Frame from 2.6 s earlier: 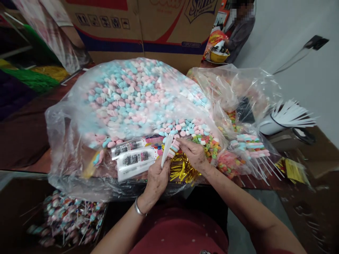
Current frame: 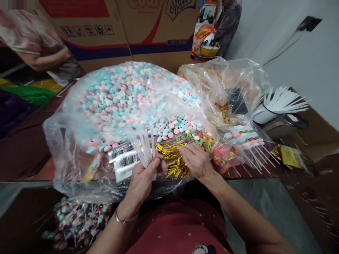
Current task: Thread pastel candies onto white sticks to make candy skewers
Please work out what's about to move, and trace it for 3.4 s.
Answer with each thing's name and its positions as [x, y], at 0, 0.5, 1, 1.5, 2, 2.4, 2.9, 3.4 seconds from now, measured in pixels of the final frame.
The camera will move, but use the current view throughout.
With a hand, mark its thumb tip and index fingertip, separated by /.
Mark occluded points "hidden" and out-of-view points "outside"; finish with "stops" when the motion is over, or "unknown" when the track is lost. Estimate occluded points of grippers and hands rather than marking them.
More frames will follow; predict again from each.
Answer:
bundle of white sticks: [146, 152] [154, 159] [149, 155] [143, 153] [145, 153] [140, 155] [143, 156] [143, 155]
left hand: [160, 158]/[162, 158] [168, 167]/[171, 169] [164, 162]/[166, 164] [159, 157]/[162, 161] [161, 158]/[163, 161] [157, 159]/[160, 163] stops
right hand: [185, 150]/[177, 149] [179, 140]/[176, 139] [241, 145]/[240, 143] [235, 148]/[232, 149] [190, 146]/[187, 150] [176, 147]/[173, 148] [174, 150]/[170, 151] [181, 144]/[179, 148]

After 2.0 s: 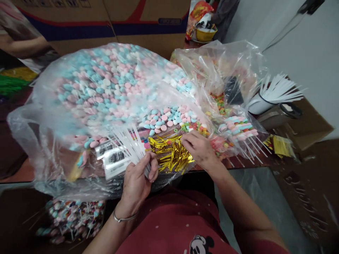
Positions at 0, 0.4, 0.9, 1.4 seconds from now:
right hand: [184, 139]/[181, 143] [170, 140]/[166, 141] [167, 144]/[163, 145] [174, 137]/[173, 141]

